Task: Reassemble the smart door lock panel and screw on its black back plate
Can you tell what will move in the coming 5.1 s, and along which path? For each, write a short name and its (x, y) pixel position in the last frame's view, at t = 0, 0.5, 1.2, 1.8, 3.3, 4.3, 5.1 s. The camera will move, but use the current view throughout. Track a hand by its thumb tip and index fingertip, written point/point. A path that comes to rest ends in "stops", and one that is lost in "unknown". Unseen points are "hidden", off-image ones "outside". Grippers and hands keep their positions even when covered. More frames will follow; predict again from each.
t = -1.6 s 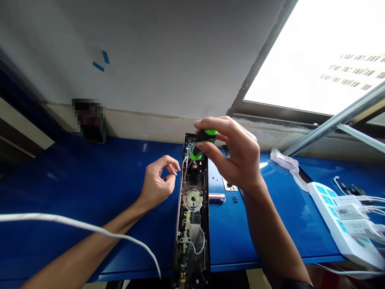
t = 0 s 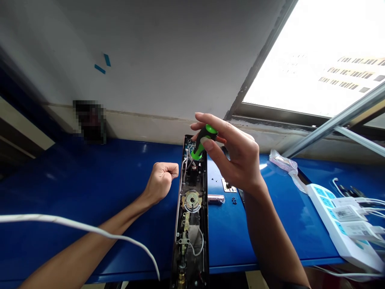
green and black screwdriver: (201, 144) (201, 144) (199, 144) (198, 151) (198, 150) (198, 155) (242, 149)
left hand: (171, 179)/(167, 181) (178, 166)/(180, 167) (184, 166)/(180, 159) (184, 167)/(180, 159) (185, 170)/(183, 163) (185, 170)/(183, 165) (205, 175)/(210, 172)
right hand: (208, 145)/(196, 116) (210, 140)/(197, 118) (210, 141)/(197, 116) (203, 149)/(198, 128) (202, 150)/(193, 128) (197, 164)/(188, 142) (234, 156)/(236, 140)

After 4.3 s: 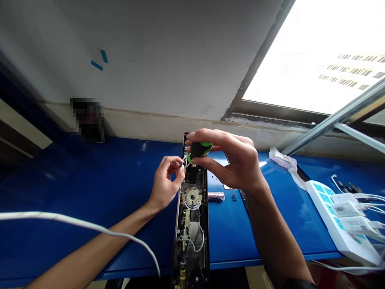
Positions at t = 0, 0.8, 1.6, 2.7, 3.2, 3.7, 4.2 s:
green and black screwdriver: (197, 152) (241, 146) (252, 137) (231, 139) (225, 144) (222, 143) (204, 155)
left hand: (185, 168)/(183, 163) (205, 172)/(210, 169) (199, 180)/(211, 174) (197, 181)/(196, 179) (196, 183)/(194, 182) (195, 189)/(194, 175) (191, 185)/(190, 173)
right hand: (196, 161)/(187, 138) (234, 153)/(236, 137) (250, 127)/(254, 110) (225, 138)/(238, 115) (217, 146)/(228, 118) (214, 152)/(225, 113) (199, 163)/(198, 134)

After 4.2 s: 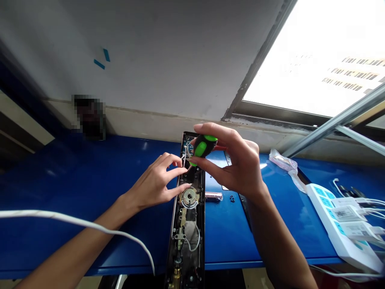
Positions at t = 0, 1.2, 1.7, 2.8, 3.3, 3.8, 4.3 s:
left hand: (188, 184)/(188, 172) (183, 182)/(180, 172) stops
right hand: (195, 160)/(193, 130) (211, 151)/(198, 125) (206, 156)/(199, 133) (201, 161)/(195, 137) (200, 160)/(195, 137) (207, 155)/(191, 131) (196, 165)/(190, 144)

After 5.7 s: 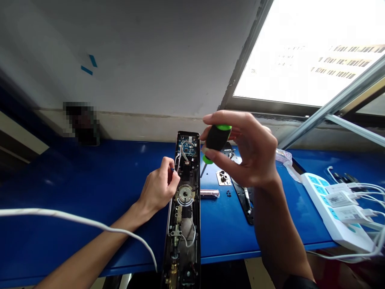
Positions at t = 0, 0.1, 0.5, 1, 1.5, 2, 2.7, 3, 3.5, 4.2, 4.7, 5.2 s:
green and black screwdriver: (214, 144) (221, 143) (215, 152) (212, 148) (211, 149) (220, 146) (222, 134) (224, 134) (226, 138) (209, 150) (204, 152) (204, 148)
left hand: (176, 171)/(173, 170) (175, 171)/(174, 170) (187, 170)/(191, 171) (200, 171)/(205, 171) (196, 174)/(201, 175) (194, 180)/(201, 179) (195, 179)/(196, 176) (196, 180)/(195, 178) (198, 183)/(196, 173) (194, 180)/(195, 171) (193, 180)/(194, 170) (189, 178)/(191, 164)
right hand: (207, 154)/(203, 124) (213, 152)/(205, 126) (211, 158)/(205, 143) (208, 153)/(205, 140) (208, 153)/(204, 141) (216, 148)/(212, 132) (213, 131)/(223, 112) (217, 134)/(226, 113) (222, 145)/(231, 116) (203, 157)/(202, 138) (200, 160)/(192, 136) (215, 144)/(201, 121)

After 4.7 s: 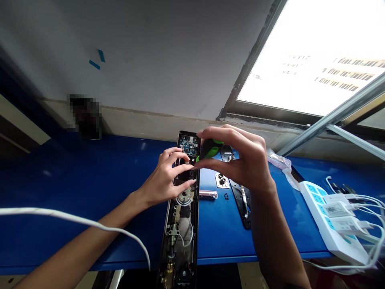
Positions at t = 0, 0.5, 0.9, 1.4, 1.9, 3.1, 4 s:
left hand: (192, 180)/(193, 170) (188, 178)/(190, 164) (188, 177)/(189, 163) (188, 176)/(189, 163) (188, 176)/(189, 163) (185, 170)/(188, 166) (184, 172)/(189, 168)
right hand: (201, 160)/(195, 136) (217, 145)/(205, 122) (218, 146)/(206, 123) (209, 154)/(207, 130) (215, 146)/(209, 125) (211, 149)/(205, 130) (215, 144)/(205, 125)

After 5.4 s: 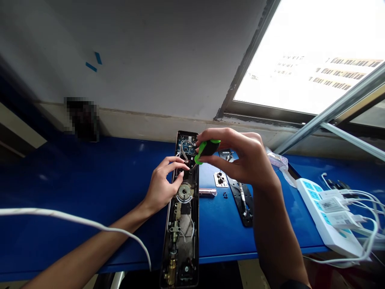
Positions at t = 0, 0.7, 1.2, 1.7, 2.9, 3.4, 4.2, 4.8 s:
green and black screwdriver: hidden hidden (225, 161) (216, 177) (206, 189) (210, 199) stops
open smart door lock panel: (184, 198) (186, 192) (187, 184) (188, 183) (182, 180) stops
left hand: (183, 172)/(189, 171) (185, 165)/(189, 163) (185, 160)/(190, 158) (203, 177)/(208, 172) (196, 178)/(201, 178) (204, 189)/(205, 190) (213, 194)/(210, 197) (215, 191)/(217, 190)
right hand: (205, 158)/(197, 141) (225, 143)/(225, 120) (213, 163)/(217, 152) (214, 181)/(212, 177) (200, 184)/(200, 181) (216, 179)/(211, 178) (222, 183)/(219, 186) (232, 181)/(228, 183)

